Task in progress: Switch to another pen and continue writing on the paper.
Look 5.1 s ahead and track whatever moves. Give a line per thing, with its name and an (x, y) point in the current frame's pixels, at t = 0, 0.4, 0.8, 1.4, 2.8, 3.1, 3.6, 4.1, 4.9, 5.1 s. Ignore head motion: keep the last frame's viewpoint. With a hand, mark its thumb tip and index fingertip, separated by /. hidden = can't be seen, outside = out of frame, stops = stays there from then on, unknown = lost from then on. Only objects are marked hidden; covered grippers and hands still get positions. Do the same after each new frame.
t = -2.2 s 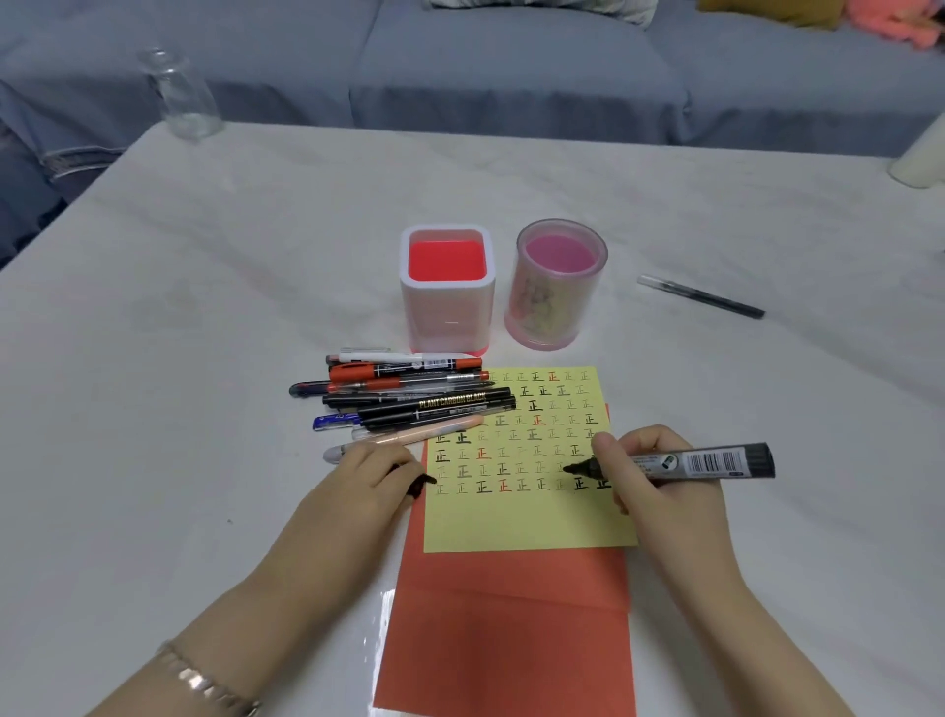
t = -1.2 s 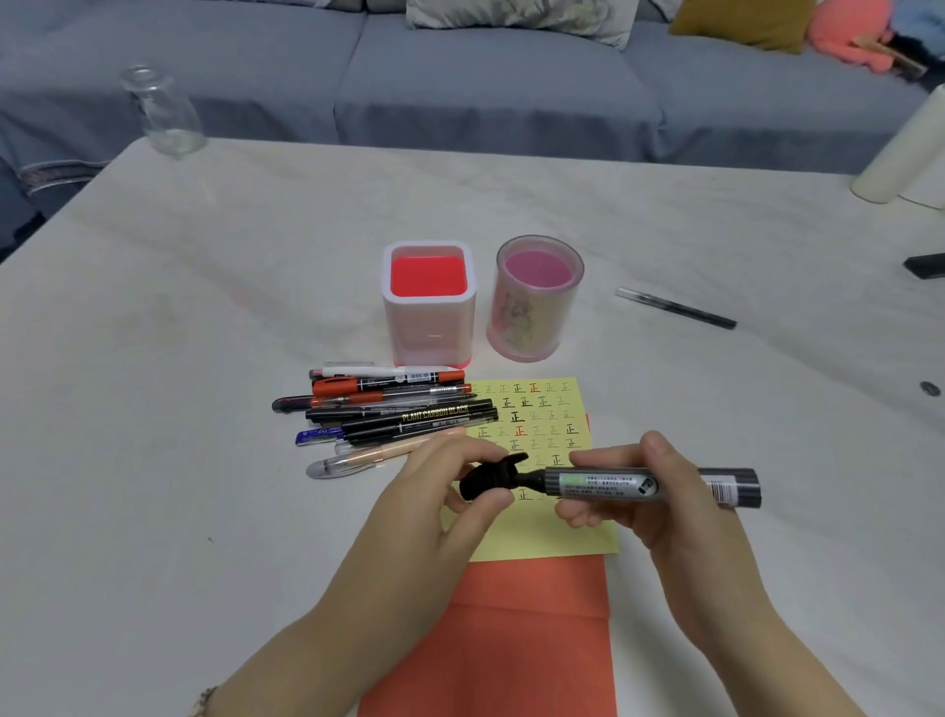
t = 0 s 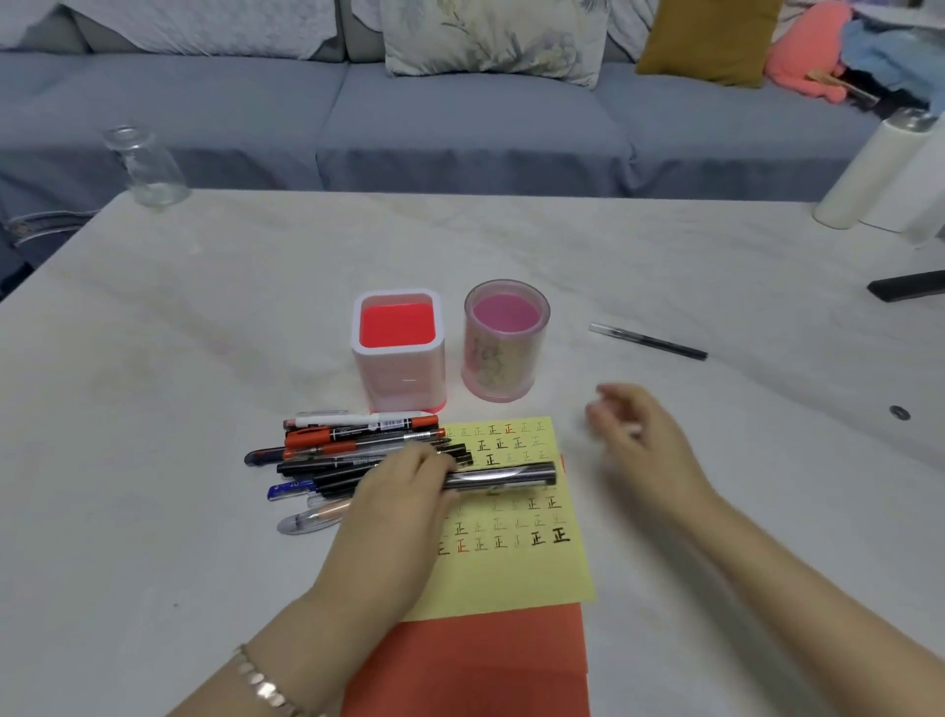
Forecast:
thick black whiteboard marker: (472, 479) (395, 444) (339, 427) (348, 448) stops
slim black gel pen: (650, 342) (640, 352) (598, 413) (475, 448) (504, 564) (549, 555) (592, 507) (511, 540) (496, 543) (505, 540)
translucent pen cap: (604, 330) (612, 336) (567, 396) hidden hidden hidden hidden hidden hidden hidden
yellow paper sheet: (492, 517) (492, 517) (492, 517) (492, 517) (476, 516) (511, 509) (516, 498) stops
left hand: (455, 490)/(458, 473) (368, 457)/(375, 450) (316, 438)/(322, 413) (455, 489)/(468, 469) (385, 550)/(391, 523) (445, 597)/(433, 523) (452, 590)/(447, 513) stops
right hand: (589, 406)/(587, 389) (660, 361)/(653, 349) (610, 417)/(581, 407) (494, 448)/(501, 458) (446, 592)/(471, 511) (485, 591)/(509, 509) (569, 449)/(541, 474) (475, 508)/(485, 563) (465, 516)/(475, 561) (472, 517)/(484, 564)

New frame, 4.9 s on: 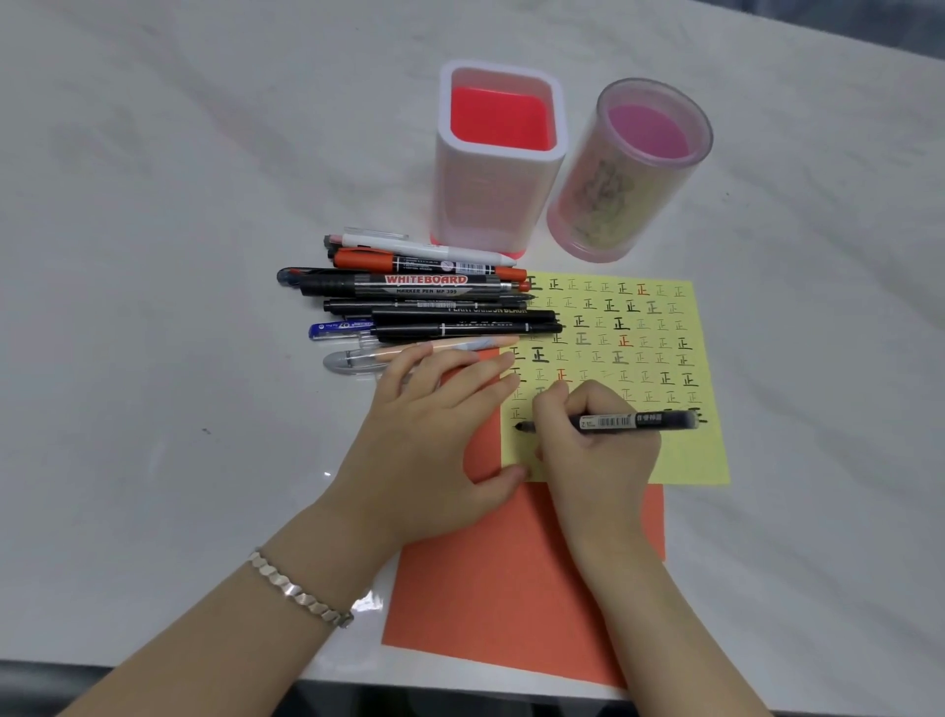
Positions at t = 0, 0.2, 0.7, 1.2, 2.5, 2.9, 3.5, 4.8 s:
slim black gel pen: (610, 423) (616, 421) (614, 418) (614, 419) (712, 416) (729, 423) (900, 429) (668, 207)
translucent pen cap: hidden hidden hidden hidden hidden (432, 389) (582, 383) (591, 202)
left hand: (527, 468)/(521, 382) (530, 466)/(521, 380) (528, 465)/(521, 378) (528, 466)/(520, 379) (416, 394)/(440, 358) (430, 378)/(447, 384) (612, 390)/(654, 367) (616, 205)/(616, 181)
right hand: (553, 385)/(566, 437) (561, 388)/(570, 440) (557, 391)/(573, 436) (554, 388)/(569, 436) (640, 355)/(649, 415) (657, 364)/(644, 414) outside/(755, 384) (627, 219)/(588, 199)

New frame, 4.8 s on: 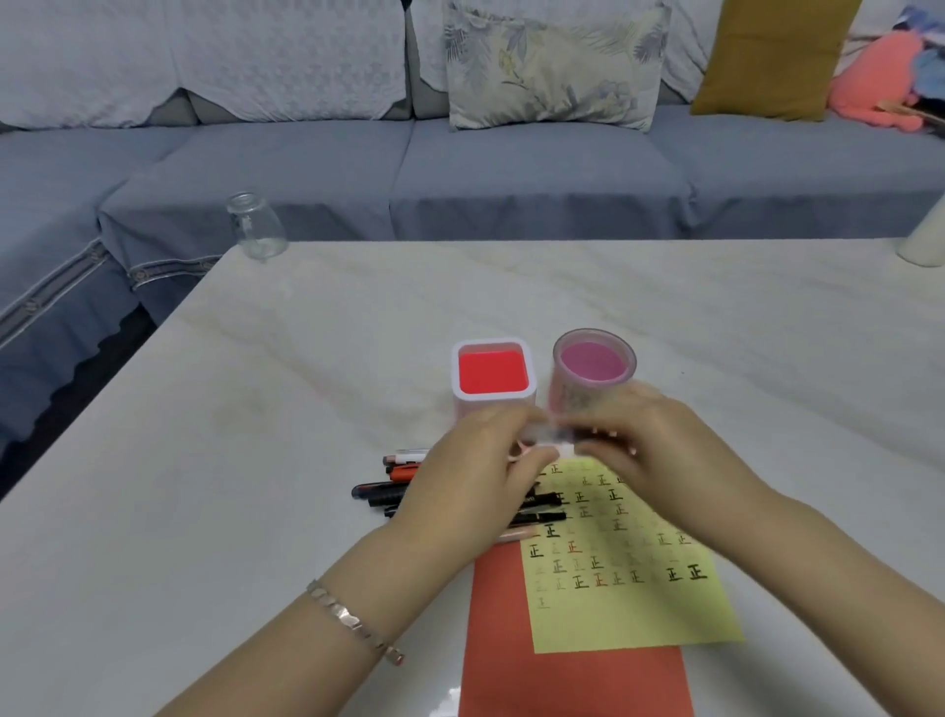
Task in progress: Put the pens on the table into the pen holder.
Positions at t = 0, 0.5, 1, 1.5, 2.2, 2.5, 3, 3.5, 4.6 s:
thick black whiteboard marker: (387, 495) (387, 495) (387, 495) (387, 495) (495, 467) (508, 473) (543, 438) (474, 333) (470, 369)
slim black gel pen: (588, 433) (608, 351) (563, 376) stops
translucent pen cap: (543, 433) (612, 334) (558, 361) hidden hidden hidden hidden hidden hidden
black marker with gold lettering: hidden hidden hidden hidden (576, 539) (614, 536) (564, 464) (497, 342) (524, 374)
thin black marker: hidden hidden hidden hidden (560, 526) (558, 486) (559, 450) hidden (516, 349)
peach pen with clear cap: (505, 537) (505, 537) (505, 537) (505, 537) (505, 537) (505, 537) (505, 537) (505, 537) (436, 559)
thin black twin-tip marker: (489, 523) (489, 523) (489, 523) (489, 523) (489, 523) (489, 523) (489, 523) (489, 523) (463, 531)
left hand: (556, 437)/(556, 418) (476, 392)/(483, 388) (470, 399)/(470, 367) (440, 521)/(416, 483) (526, 425)/(538, 414) (527, 420)/(550, 426) (522, 370)/(541, 392) (476, 373)/(455, 338) (425, 546)/(422, 510)
right hand: (568, 440)/(540, 432) (562, 367)/(595, 355) (553, 409)/(607, 331) (448, 520)/(451, 483) (507, 491)/(481, 516) (555, 461)/(508, 495) (518, 419)/(511, 428) (469, 344)/(464, 326) (524, 605)/(504, 561)

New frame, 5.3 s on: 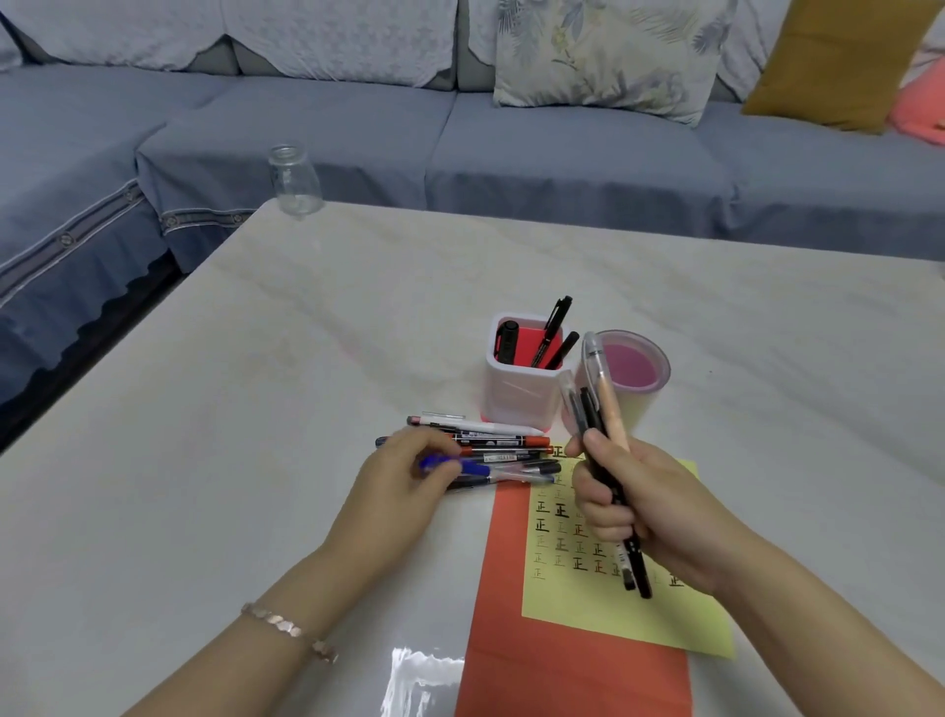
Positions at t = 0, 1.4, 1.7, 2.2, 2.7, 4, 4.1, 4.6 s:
blue-capped pen: (480, 467) hidden (613, 333) stops
peach pen with clear cap: (610, 407) (827, 362) (751, 354) (663, 225) (638, 258) hidden hidden (611, 361)
thin black twin-tip marker: (614, 492) (748, 457) (695, 452) (594, 276) hidden (509, 316) stops
clear gel pen with black ink: (596, 473) (726, 429) (672, 424) (504, 371) (537, 350) hidden hidden hidden
bunch of red, grey and black pens: hidden hidden hidden (501, 467) (501, 467) (501, 467) (501, 467) (467, 484)
left hand: (450, 456)/(461, 449) (671, 305)/(679, 279) (678, 348)/(690, 372) (509, 307)/(521, 311) (538, 303)/(543, 277) (481, 467)/(471, 419) (478, 468)/(467, 422) (444, 496)/(434, 467)
right hand: (580, 429)/(563, 455) (743, 380)/(672, 382) (677, 375)/(618, 402) (579, 265)/(582, 263) (631, 281)/(621, 249) (625, 374)/(643, 330) (613, 401)/(614, 363) (506, 557)/(510, 509)

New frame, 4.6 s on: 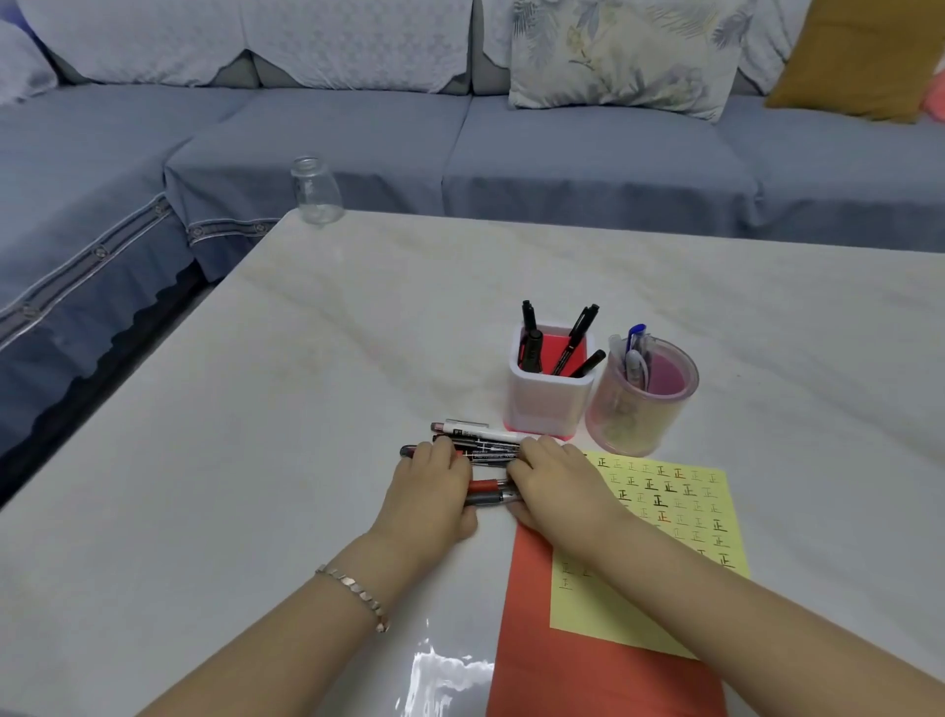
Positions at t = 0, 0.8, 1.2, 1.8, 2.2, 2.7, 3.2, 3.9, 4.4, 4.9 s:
bunch of red, grey and black pens: (492, 492) (505, 484) (610, 475) (626, 503) (622, 496) (603, 459) (766, 309) (647, 368) stops
red-capped marker: (540, 440) (540, 440) (540, 440) (540, 440) (540, 440) (540, 440) (509, 472) (500, 481) (502, 497) (586, 521)
dark multicolor ballpoint pen: hidden hidden (460, 454) (460, 454) (460, 454) (460, 454) (486, 456) (489, 474) (513, 489) (556, 441)
left hand: (468, 505)/(458, 475) (480, 491)/(484, 484) (593, 444)/(605, 423) (613, 443)/(633, 455) (592, 424)/(626, 445) (597, 415)/(622, 414) (486, 454)/(491, 416) (479, 481)/(467, 459) (531, 504)/(517, 459) (568, 428)/(595, 444)
right hand: (531, 567)/(535, 518) (541, 488)/(529, 468) (581, 463)/(588, 524) (612, 481)/(557, 495) (607, 476)/(568, 500) (565, 468)/(566, 467) (712, 301)/(721, 335) (631, 424)/(615, 410) (510, 501)/(500, 469) (554, 479)/(567, 533)

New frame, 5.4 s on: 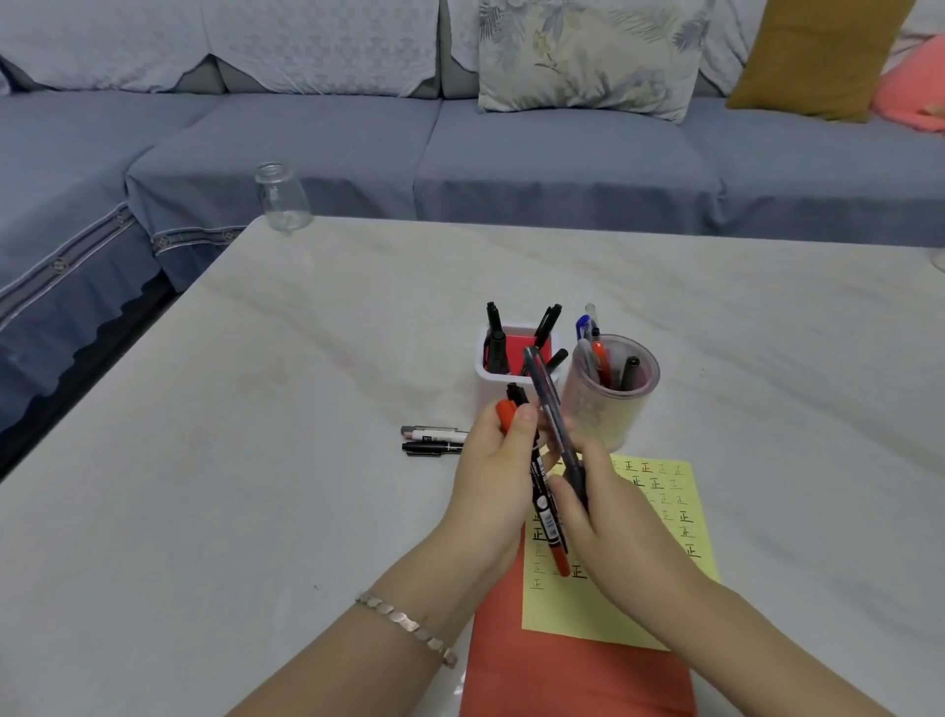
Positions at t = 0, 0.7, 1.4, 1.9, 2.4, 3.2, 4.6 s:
red-capped marker: (537, 491) (501, 320) (492, 330) (486, 336) stops
dark multicolor ballpoint pen: (557, 426) (654, 267) (639, 339) (641, 371) (641, 371) (641, 371) hidden
white pen: (440, 433) (440, 433) (440, 433) (440, 433) (439, 426) (575, 431) (671, 317)
slim black marker with clip: (439, 448) (439, 448) (439, 448) (473, 457) (450, 445) (551, 451) (534, 329)
left hand: (528, 403)/(554, 411) (504, 296)/(523, 261) (495, 317)/(492, 284) (443, 454)/(435, 439) (456, 453)/(451, 432) (558, 433)/(567, 439) (516, 339)/(531, 314)
right hand: (545, 466)/(535, 446) (635, 293)/(638, 257) (625, 340)/(609, 334) (511, 434)/(491, 440) (462, 461)/(455, 457) (540, 470)/(535, 435) (641, 327)/(634, 287)

